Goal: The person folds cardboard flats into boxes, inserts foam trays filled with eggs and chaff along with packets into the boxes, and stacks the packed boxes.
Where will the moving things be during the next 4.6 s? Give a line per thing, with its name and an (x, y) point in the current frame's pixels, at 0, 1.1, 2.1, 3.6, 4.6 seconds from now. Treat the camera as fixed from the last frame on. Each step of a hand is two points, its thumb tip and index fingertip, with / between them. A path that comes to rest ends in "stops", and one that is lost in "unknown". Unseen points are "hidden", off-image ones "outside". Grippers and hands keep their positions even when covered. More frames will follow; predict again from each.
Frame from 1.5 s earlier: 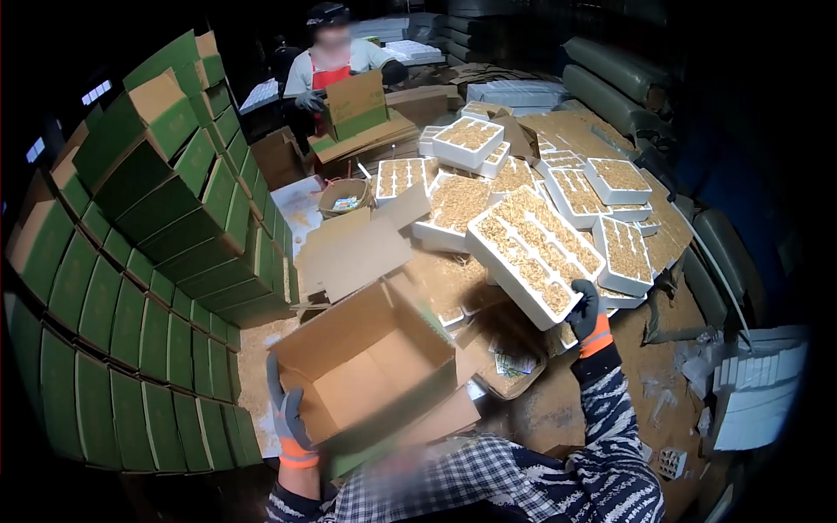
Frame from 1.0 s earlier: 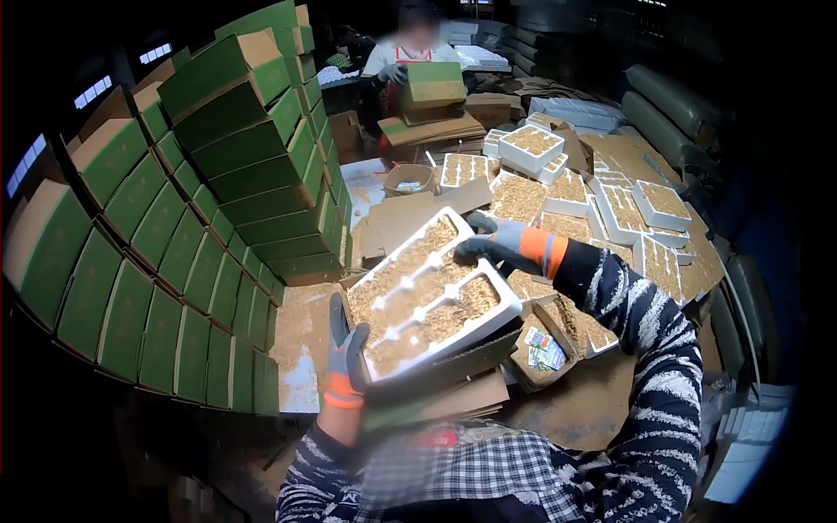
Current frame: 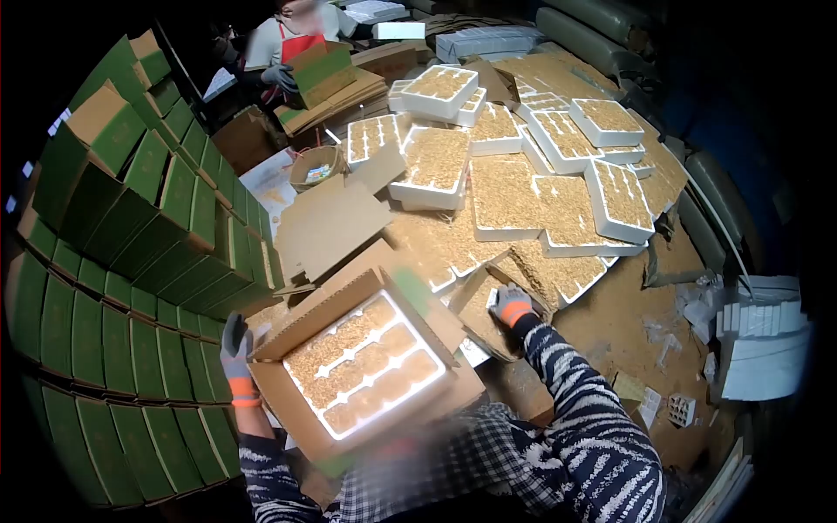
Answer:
green cardboard box: (356, 360) (329, 368) (298, 345) (233, 336) (233, 336)
green cardboard box: hidden hidden (308, 425) (308, 425) (340, 394)
brown cardboard sheet: (332, 224) (341, 366) (317, 340) (237, 338) (237, 338)
left hand: (246, 332)/(234, 314) (334, 436)/(348, 417) (236, 345)/(239, 327) (310, 338)/(309, 328) (296, 408)/(279, 377)
right hand: (491, 306)/(501, 291) (400, 389)/(377, 379) (363, 334)/(366, 270) (271, 333)/(261, 322) (385, 372)/(368, 349)

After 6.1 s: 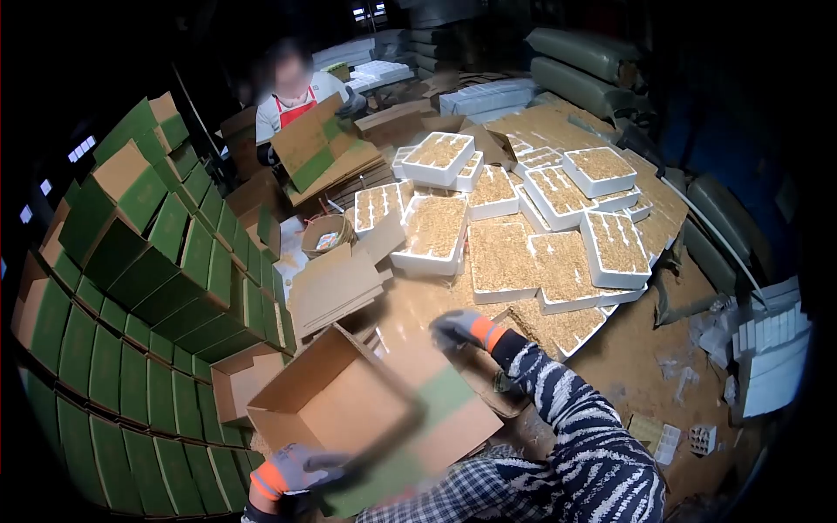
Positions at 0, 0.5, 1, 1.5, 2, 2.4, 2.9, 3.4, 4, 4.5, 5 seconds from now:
green cardboard box: (333, 399) (333, 396) (336, 393) (347, 392) (335, 400) (336, 390) (338, 396) (336, 397) (350, 392) stops
white foam tray of eggs and chaff: (433, 231) (435, 234) (450, 218) (317, 296) (314, 388) (332, 388) (336, 398) (351, 395) stops
brown cardboard sheet: (336, 286) (336, 286) (336, 286) (336, 286) (336, 286) (336, 286) (336, 286) (336, 286) (337, 281) (336, 269) (274, 336)
small printed packet: hidden hidden hidden hidden hidden hidden hidden hidden (502, 380) (510, 375) (409, 369)
left hand: (334, 475)/(344, 458) (271, 411)/(252, 387) (277, 407)/(260, 385) (254, 385)/(262, 373) (263, 402)/(256, 383) (286, 400)/(246, 376) (272, 419)/(250, 384) (278, 413)/(252, 379) (334, 313)/(332, 278) (318, 272)/(328, 260) (261, 383)/(272, 354)
right hand: (435, 316)/(427, 318) (450, 249)/(469, 237) (499, 232)/(507, 213) (369, 259)/(367, 256) (304, 345)/(306, 335) (339, 342)/(341, 337) (354, 411)/(344, 405) (472, 316)/(453, 298) (500, 393)/(509, 386) (508, 374)/(515, 370) (435, 389)/(432, 372)

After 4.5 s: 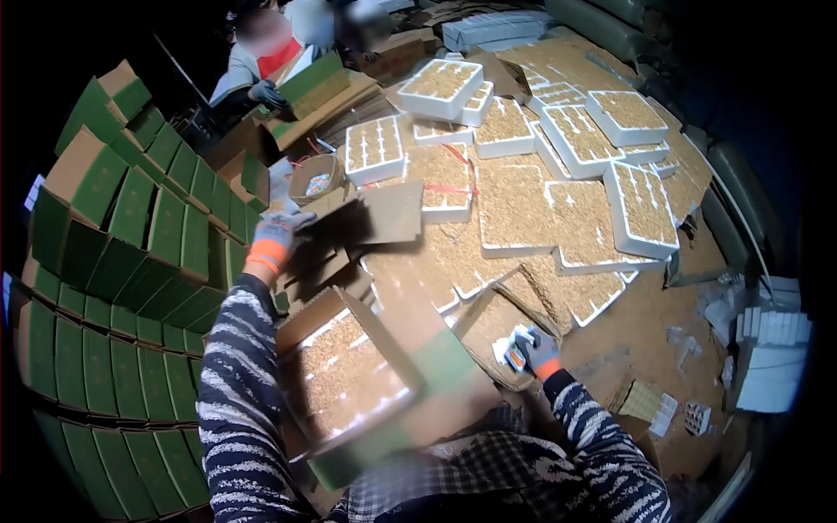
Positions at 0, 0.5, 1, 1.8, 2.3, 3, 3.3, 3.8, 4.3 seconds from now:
green cardboard box: (343, 373) (343, 373) (321, 370) (311, 381) (225, 352) stops
green cardboard box: (438, 386) (438, 386) (438, 386) (438, 386) (438, 386) (438, 386) (378, 396) (374, 399) (322, 404)
brown cardboard sheet: (320, 225) (238, 336) (304, 393) (280, 411) (203, 376) (219, 352) stops
small printed packet: (518, 344) (398, 384) hidden hidden hidden hidden hidden hidden hidden
left hand: (298, 231)/(310, 216) (230, 395)/(234, 367) (357, 444)/(361, 411) (256, 416)/(257, 396) (256, 379)/(250, 377) (275, 394)/(267, 405) (273, 396)/(273, 392) (306, 421)/(295, 405) (244, 448)/(240, 440)
right hand: (516, 343)/(524, 338) (430, 408)/(426, 390) (359, 410)/(348, 399) (338, 381)/(341, 323) (253, 350)/(261, 293) (265, 366)/(256, 338) (300, 432)/(289, 412) (344, 469)/(308, 452) (342, 476)/(325, 469)

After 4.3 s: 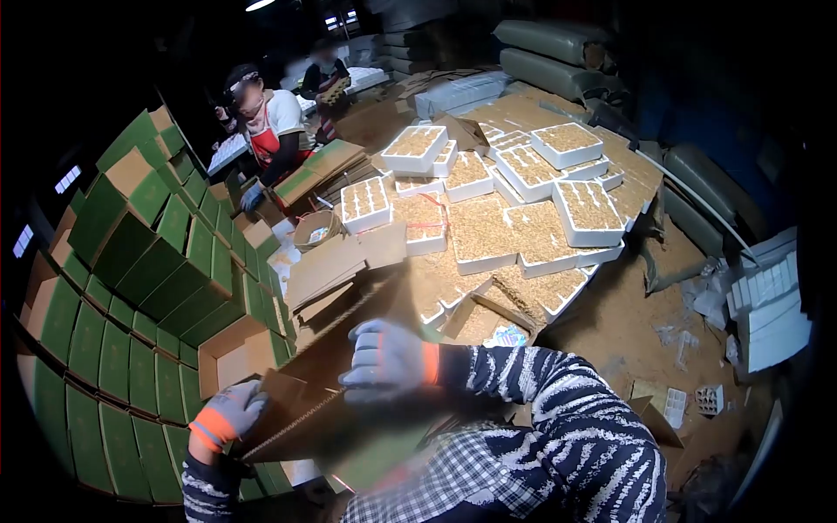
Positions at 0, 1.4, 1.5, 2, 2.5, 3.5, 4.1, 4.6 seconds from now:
green cardboard box: (333, 386) (339, 392) (342, 389) (342, 382) (360, 367) (337, 361) (355, 370) (355, 370)
white foam tray of eggs and chaff: (481, 231) (481, 231) (483, 230) (481, 216) (464, 207) (334, 362) (360, 379) (360, 379)
left hand: (265, 399)/(261, 398) (323, 427)/(328, 419) (312, 412)/(319, 401) (272, 392)/(258, 372) (294, 392)/(275, 366) (288, 396)/(259, 357) (306, 282)/(300, 259) (326, 285)/(331, 263)
right hand: (355, 392)/(341, 378) (459, 288)/(455, 290) (476, 267)/(478, 261) (475, 219)/(493, 228) (517, 221)/(517, 205) (377, 345)/(371, 333) (490, 350)/(491, 351) (495, 331)/(495, 329)

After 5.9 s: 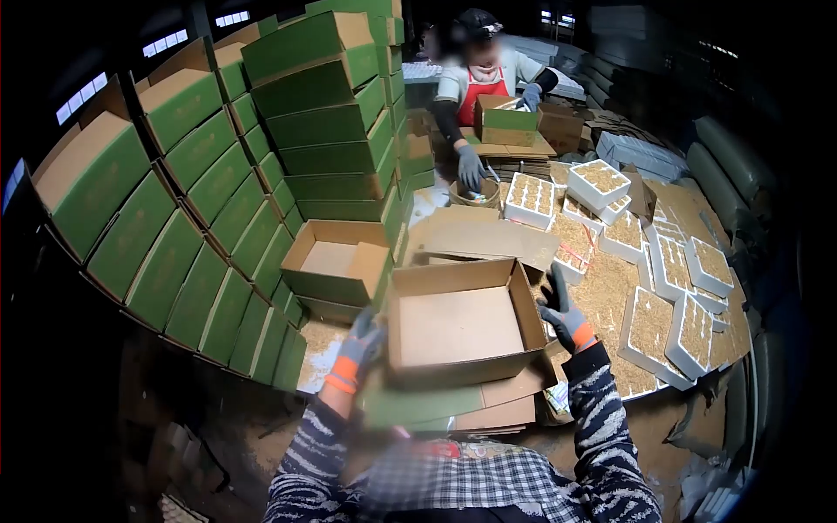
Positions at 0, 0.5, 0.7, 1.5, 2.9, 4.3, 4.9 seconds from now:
green cardboard box: (464, 320) (454, 299) (451, 245) (328, 241) stops
green cardboard box: (451, 403) (451, 403) (451, 403) (451, 403) (471, 345) (444, 321) (425, 351)
brown cardboard sheet: (460, 326) (433, 307) (425, 251) (323, 241) stops
left hand: (384, 333)/(378, 309) (350, 312)/(354, 296) (301, 282)/(282, 274) (339, 313)/(308, 301) (435, 341)/(451, 325) (366, 306)/(367, 280) (372, 322)/(377, 287)
right hand: (539, 315)/(545, 277) (501, 311)/(514, 274) (499, 268)/(518, 238) (406, 294)/(412, 269) (474, 384)/(470, 340) (522, 328)/(524, 319) (523, 317)/(520, 321)

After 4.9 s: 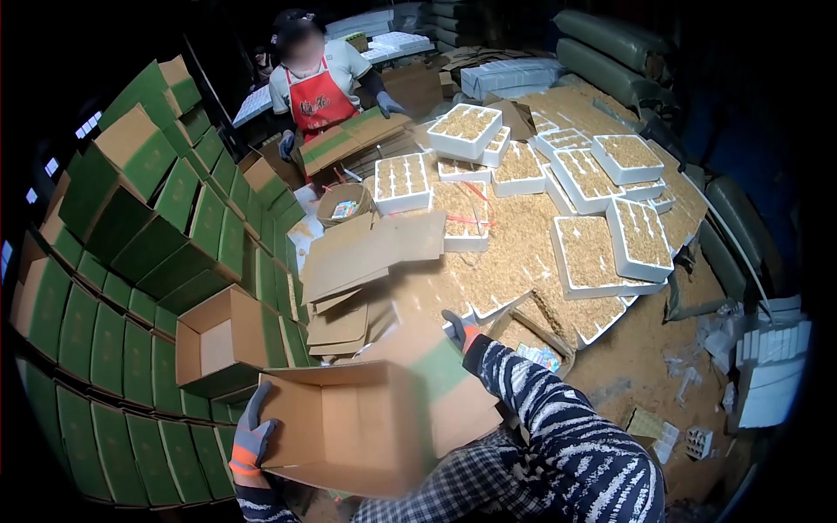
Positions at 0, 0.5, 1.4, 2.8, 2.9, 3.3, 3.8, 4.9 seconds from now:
green cardboard box: (343, 425) (339, 427) (381, 385) (377, 376) (377, 376) (377, 376) (377, 376) (386, 375)
white foam tray of eggs and chaff: (432, 294) (431, 282) (435, 263) (387, 370) (387, 370) (387, 370) (387, 370) hidden
brown cardboard sheet: (351, 258) (351, 258) (351, 258) (351, 258) (351, 258) (347, 242) (290, 255) (390, 367)
small printed packet: hidden hidden hidden (521, 365) (519, 361) (523, 365) (423, 353) hidden
left hand: (278, 426)/(267, 385) (272, 424)/(267, 384) (309, 381)/(296, 359) (301, 310)/(294, 292) (320, 302)/(308, 279) (323, 287)/(327, 270) (276, 282)/(277, 258) (344, 390)/(340, 374)
right hand: (444, 314)/(444, 317) (441, 302)/(458, 300) (484, 209)/(461, 203) (520, 365)/(529, 362) (517, 370)/(527, 362) (522, 358)/(527, 356) (447, 369)/(442, 357) (418, 381)/(427, 332)

